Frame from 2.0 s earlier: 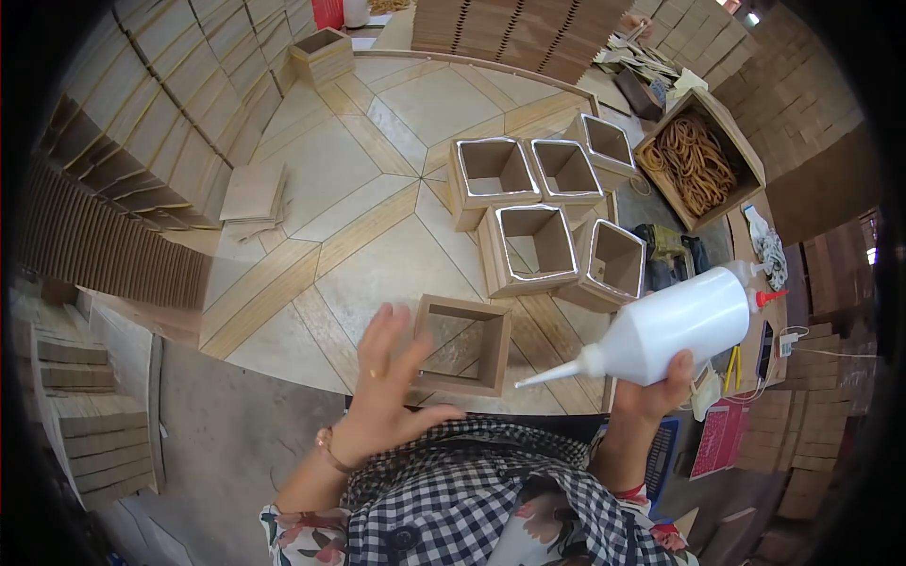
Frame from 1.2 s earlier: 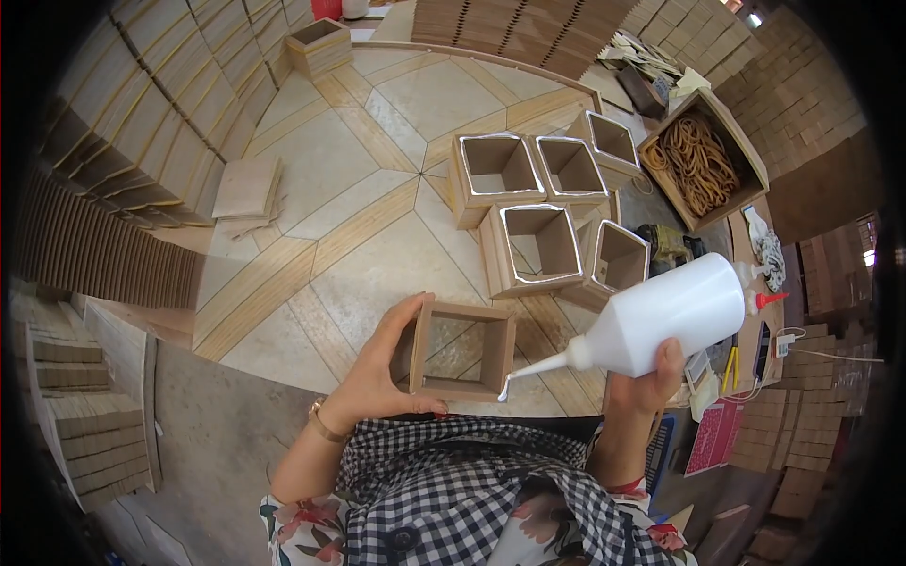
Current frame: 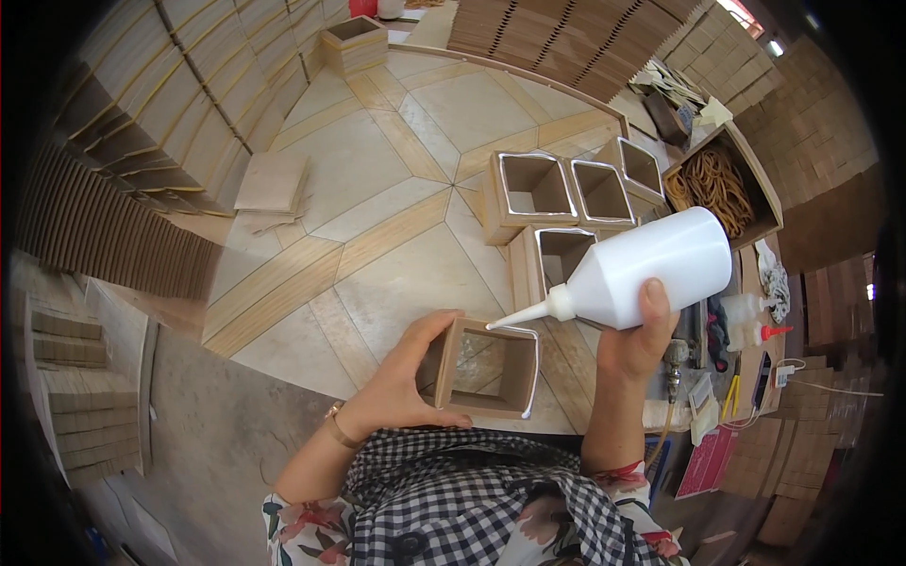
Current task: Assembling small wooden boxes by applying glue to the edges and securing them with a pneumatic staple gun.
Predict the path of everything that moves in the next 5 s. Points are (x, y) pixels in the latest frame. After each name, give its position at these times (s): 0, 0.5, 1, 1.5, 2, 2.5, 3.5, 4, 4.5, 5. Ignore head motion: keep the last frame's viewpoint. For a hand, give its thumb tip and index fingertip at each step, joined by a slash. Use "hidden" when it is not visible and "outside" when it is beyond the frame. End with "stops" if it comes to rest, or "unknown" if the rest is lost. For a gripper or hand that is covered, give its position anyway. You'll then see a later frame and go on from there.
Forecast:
large white glue bottle: (651, 269) (629, 262) (619, 293) (631, 324) (679, 352) (702, 339) (705, 343) (713, 343) (704, 357) (688, 393)
wooden box frame: (483, 368) (487, 370) (488, 369) (488, 367) (485, 365) (463, 249) (413, 159) stops
wooden box frame: (354, 44) (354, 44) (354, 44) (354, 44) (354, 44) (354, 44) (368, 48) (354, 48) (495, 388) (506, 393)
right hand: (653, 286)/(655, 244) (629, 279)/(637, 235) (624, 320)/(626, 264) (631, 362)/(630, 298) (677, 384)/(680, 334) (722, 354)/(710, 317) (727, 361)/(712, 323) (733, 363)/(721, 318) (726, 384)/(709, 335) (688, 424)/(691, 368)

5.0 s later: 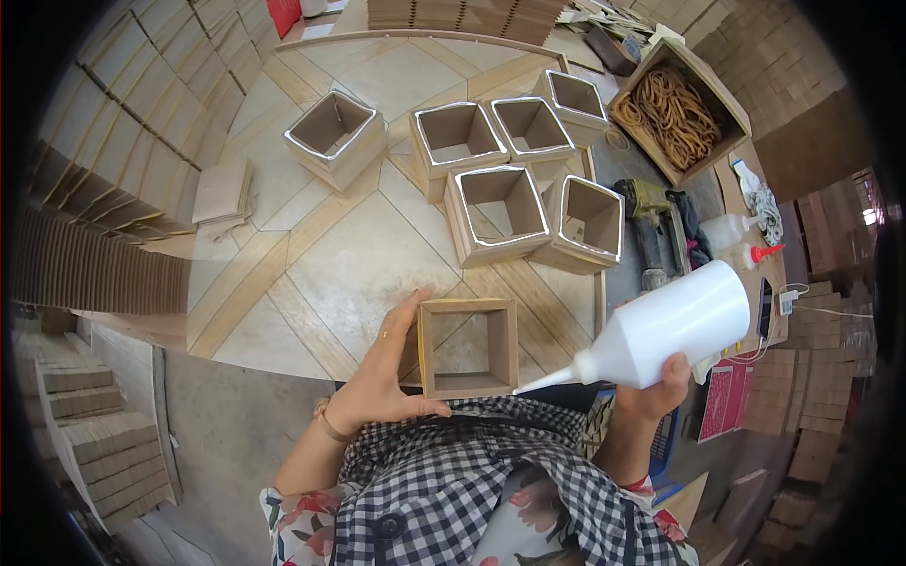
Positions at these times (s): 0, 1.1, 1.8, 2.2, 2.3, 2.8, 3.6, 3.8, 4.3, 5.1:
large white glue bottle: (671, 325) (668, 253) (624, 219) (600, 208) (597, 211) (599, 252) (631, 299) (654, 305) (707, 320) (732, 339)
wooden box frame: (467, 348) (469, 348) (467, 350) (466, 348) (466, 347) (461, 347) (459, 345) (466, 343) (466, 348) (691, 383)
left hand: (452, 416)/(420, 293) (450, 414)/(428, 299) (454, 411)/(432, 299) (457, 410)/(437, 298) (457, 410)/(437, 298) (458, 413)/(436, 296) (456, 413)/(434, 297) (455, 408)/(436, 296) (444, 406)/(418, 296) (674, 245)/(672, 231)
right hand: (674, 359)/(672, 297) (672, 278)/(670, 237) (629, 240)/(625, 196) (607, 229)/(601, 183) (603, 232)/(598, 184) (605, 284)/(594, 229) (636, 337)/(626, 273) (657, 340)/(649, 279) (729, 333)/(717, 302) (746, 336)/(738, 335)

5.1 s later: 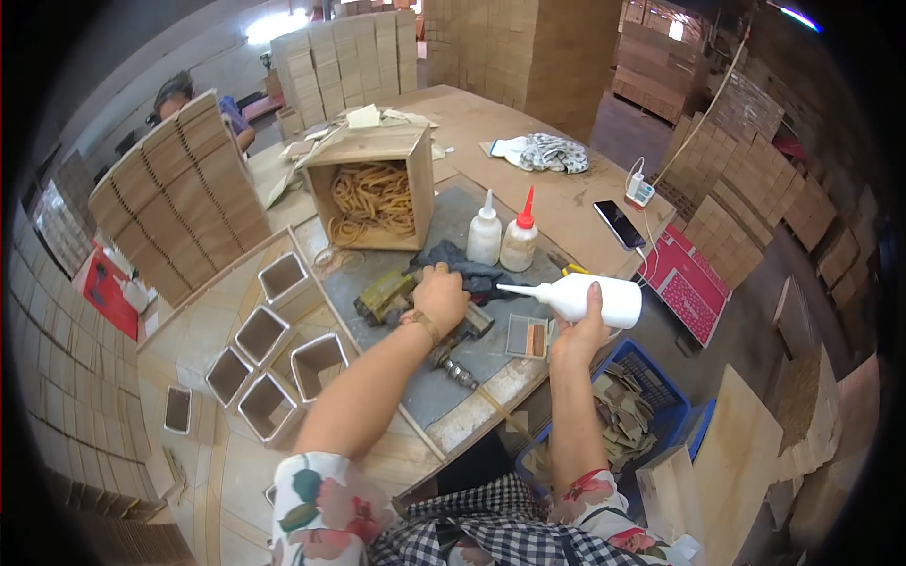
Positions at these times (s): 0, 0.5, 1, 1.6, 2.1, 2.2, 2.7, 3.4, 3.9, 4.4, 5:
large white glue bottle: (592, 300) (572, 282) (583, 246) (606, 262) (584, 254) (581, 247) (568, 258) stops
green pneumatic staple gun: (425, 323) (425, 323) (425, 323) (425, 323) (425, 323) (425, 323) (425, 323) (425, 323) (425, 323) (436, 278) (453, 404)
dark and pink cloth: (467, 273) (485, 276) (496, 285) (502, 292) (485, 278) stops
left hand: (464, 291)/(456, 281) (489, 293)/(484, 283) (495, 290)/(491, 283) (469, 283)/(466, 279) (425, 343)/(438, 305) (385, 380)/(397, 346) (351, 493)/(352, 463) (310, 525)/(303, 507) (315, 547)/(267, 475) (240, 515)/(221, 500) (180, 490)/(159, 444)
right hand: (596, 287)/(599, 288) (571, 270)/(580, 273) (573, 247)/(599, 236) (624, 248)/(605, 249) (594, 256)/(565, 242) (591, 254)/(565, 237) (561, 246)/(536, 265) (481, 248)/(489, 254) (464, 309)/(473, 302) (453, 296)/(444, 254) (469, 439)/(472, 395)

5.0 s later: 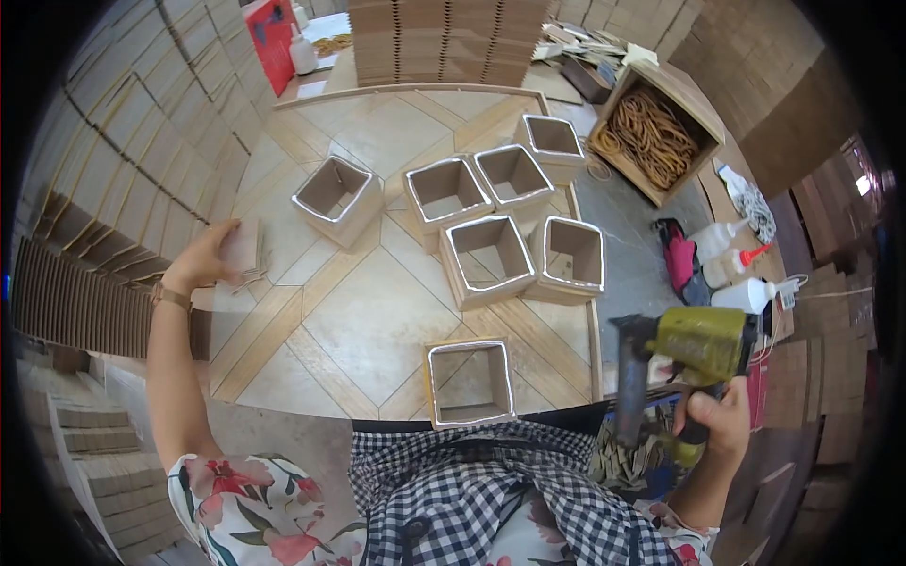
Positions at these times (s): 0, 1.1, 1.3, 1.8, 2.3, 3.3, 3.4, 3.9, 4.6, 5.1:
green pneumatic staple gun: (682, 368) (629, 393) (629, 392) (626, 396) (609, 421) (606, 429) (606, 430) (602, 436) (611, 365) (595, 354)
square plywood panel: (239, 246) (479, 382) stops
left hand: (236, 285)/(238, 223) (472, 438)/(475, 354) (471, 435)/(474, 354) (450, 443)/(441, 335) (446, 443)/(434, 342) (441, 432)/(433, 345) (440, 433)/(432, 345) unknown
right hand: (691, 405)/(683, 366) (630, 432)/(622, 383) (628, 430)/(622, 381) (628, 445)/(621, 387) (631, 473)/(613, 425) (619, 484)/(609, 438) (616, 486)/(608, 438) (612, 492)/(605, 440) (615, 410)/(606, 373) (596, 402)/(591, 380)

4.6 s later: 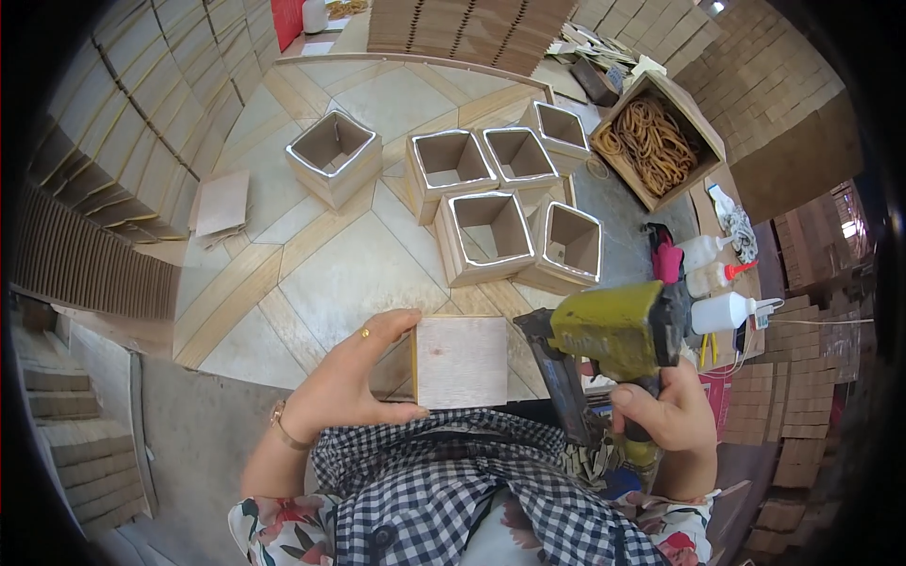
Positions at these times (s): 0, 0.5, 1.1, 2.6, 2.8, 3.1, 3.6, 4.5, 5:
wooden box frame: (334, 156) (334, 156) (334, 156) (334, 156) (334, 156) (334, 156) (334, 156) (334, 156) (348, 168)
wooden box frame: (457, 364) (456, 362) (449, 362) (450, 355) (319, 301) (262, 278) stops
green pneumatic staple gun: (612, 350) (597, 337) (517, 320) (541, 403) (601, 357) (597, 347) (589, 342) (595, 343) (608, 355)
square plywood panel: (462, 362) (460, 360) (460, 364) (461, 349) (315, 293) (251, 271) stops
square plywood panel: (222, 202) (222, 202) (222, 202) (222, 202) (222, 202) (222, 202) (227, 195) (345, 141) (350, 150)
left hand: (423, 417)/(417, 318) (420, 416)/(415, 319) (432, 415)/(424, 315) (424, 401)/(413, 307) (311, 363)/(269, 272) (219, 203)/(201, 146) (222, 237)/(227, 170) (352, 176)/(321, 148) (342, 196)/(331, 114)
right hand: (613, 397)/(603, 358) (595, 387)/(588, 365) (529, 379)/(522, 342) (557, 471)/(544, 426) (607, 419)/(600, 351) (608, 387)/(594, 347) (601, 382)/(587, 343) (601, 382)/(587, 349) (613, 397)/(601, 356)

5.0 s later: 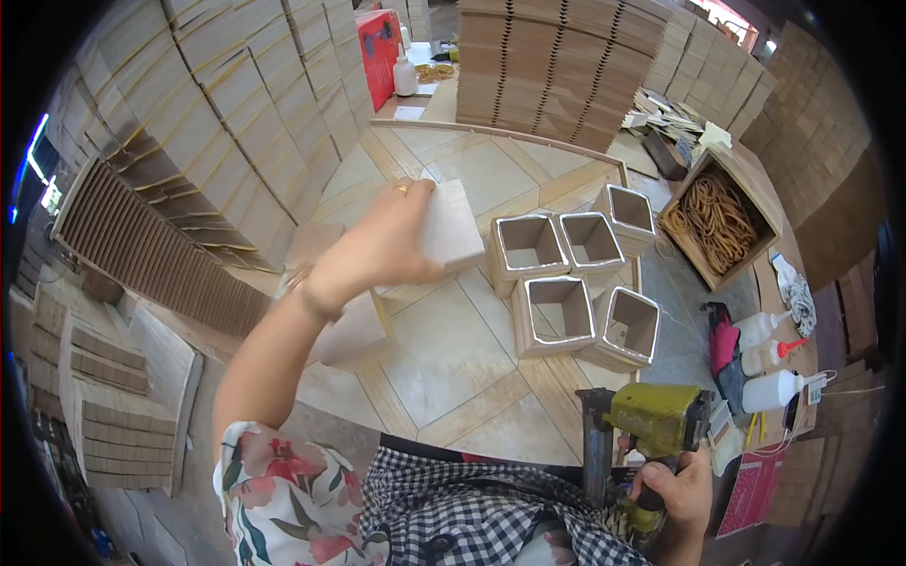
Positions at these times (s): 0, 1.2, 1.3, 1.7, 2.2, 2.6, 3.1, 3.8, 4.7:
wooden box frame: (442, 243) (488, 431) stops
green pneumatic staple gun: (647, 430) (635, 459) (631, 462) (625, 476) (613, 492) (607, 492) (625, 446) (603, 403) (539, 404)
square plywood panel: (444, 226) (496, 424) stops
left hand: (435, 267)/(428, 191) (476, 459)/(503, 383) (478, 458)/(503, 382) (476, 467)/(497, 372) (457, 469)/(461, 378) (457, 466)/(465, 377) (457, 468)/(465, 379) (461, 475)/(462, 383) (468, 473)/(462, 372)
right hand: (643, 468)/(641, 430) (628, 501)/(630, 456) (624, 506)/(627, 459) (619, 524)/(626, 470) (605, 546)/(611, 506) (599, 544)/(606, 500) (618, 494)/(621, 459) (602, 452)/(602, 429) (543, 458)/(542, 424)

